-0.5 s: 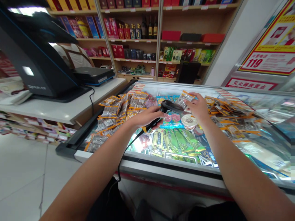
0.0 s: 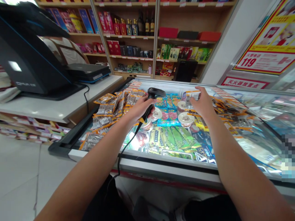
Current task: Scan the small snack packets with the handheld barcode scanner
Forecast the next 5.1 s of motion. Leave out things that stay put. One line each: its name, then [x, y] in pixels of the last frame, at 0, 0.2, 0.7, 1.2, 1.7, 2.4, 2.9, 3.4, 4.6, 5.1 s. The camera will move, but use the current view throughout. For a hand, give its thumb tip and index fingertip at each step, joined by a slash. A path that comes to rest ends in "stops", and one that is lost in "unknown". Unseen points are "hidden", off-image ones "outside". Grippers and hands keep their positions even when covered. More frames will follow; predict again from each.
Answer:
black handheld barcode scanner: [153, 98] [150, 95] [134, 87] [132, 87] [139, 88] [157, 98] [132, 86] [141, 88] [150, 94] [139, 89]
clear snack packet with orange edges: [192, 99] [184, 108] hidden hidden hidden hidden hidden hidden hidden hidden
clear snack packet with orange edges: hidden hidden hidden hidden [155, 105] [179, 100] [181, 108] hidden hidden hidden
clear snack packet with orange edges: hidden hidden hidden hidden hidden hidden hidden [161, 108] [184, 104] hidden
left hand: [158, 101]/[155, 103] [155, 98]/[151, 102] [141, 88]/[138, 92] [139, 88]/[137, 91] [145, 91]/[142, 93] [160, 104]/[156, 105] [139, 84]/[135, 90] [146, 91]/[143, 94] [155, 98]/[151, 100] [145, 90]/[142, 94]
right hand: [191, 98]/[195, 88] [187, 103]/[193, 92] [179, 110]/[175, 105] [141, 112]/[144, 110] [158, 102]/[163, 100] [178, 97]/[178, 93] [155, 109]/[154, 107] [162, 107]/[166, 100] [187, 100]/[192, 91] [173, 110]/[172, 108]

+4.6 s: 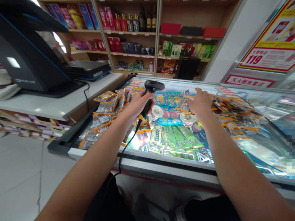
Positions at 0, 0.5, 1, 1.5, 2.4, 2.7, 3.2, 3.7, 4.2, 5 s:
black handheld barcode scanner: [152, 91] [140, 86] [138, 85] [138, 85] [162, 100] [150, 88] [130, 81] [130, 82] [157, 94] [105, 81]
clear snack packet with orange edges: [145, 125] [145, 125] [145, 125] [148, 120] [176, 107] [183, 100] [179, 105] [179, 105] hidden hidden
clear snack packet with orange edges: hidden hidden hidden hidden hidden hidden hidden [140, 119] [174, 104] hidden
left hand: [157, 95]/[152, 98] [146, 87]/[143, 91] [144, 86]/[142, 90] [144, 86]/[142, 91] [163, 108]/[158, 110] [155, 93]/[150, 97] [137, 81]/[135, 86] [137, 82]/[136, 86] [159, 102]/[154, 104] [112, 86]/[111, 92]
right hand: [189, 99]/[195, 89] [175, 109]/[174, 106] [173, 107]/[172, 104] [148, 128]/[148, 116] [182, 97]/[184, 105] [187, 96]/[182, 93] [146, 114]/[145, 112] [135, 124]/[140, 118] [178, 97]/[179, 97] [169, 99]/[172, 90]

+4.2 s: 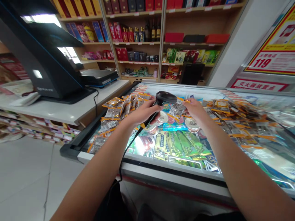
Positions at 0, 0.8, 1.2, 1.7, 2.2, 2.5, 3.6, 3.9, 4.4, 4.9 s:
black handheld barcode scanner: [162, 101] [115, 90] [61, 123] [65, 125] [82, 124] [83, 123] [86, 124] [87, 124] [95, 121] [133, 123]
heap of orange-edged snack packets: [126, 106] [126, 106] [126, 106] [128, 111] [137, 121] [141, 121] stops
clear snack packet with orange edges: hidden hidden hidden hidden hidden hidden hidden hidden [148, 135] [169, 130]
left hand: [164, 108]/[159, 111] [121, 95]/[120, 99] [64, 124]/[71, 127] [70, 126]/[76, 127] [85, 126]/[91, 130] [86, 126]/[92, 130] [87, 123]/[93, 124] [90, 122]/[94, 122] [99, 119]/[102, 120] [137, 128]/[137, 129]
right hand: [182, 103]/[183, 103] [174, 105]/[176, 96] [126, 94]/[131, 92] [120, 106]/[123, 101] [120, 114]/[123, 108] [127, 92]/[131, 97] [109, 117]/[108, 113] [111, 115]/[111, 112] [158, 121]/[159, 114] [164, 126]/[169, 111]

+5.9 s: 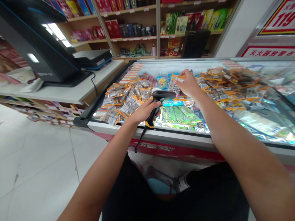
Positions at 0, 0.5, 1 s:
black handheld barcode scanner: [159, 100] [145, 91] [121, 95]
clear snack packet with orange edges: [175, 85] [178, 93] [178, 93]
left hand: [161, 103]/[159, 111] [146, 94]/[149, 98] [123, 96]/[129, 101]
right hand: [174, 82]/[179, 78] [193, 75]/[204, 62] [144, 101]/[142, 95]

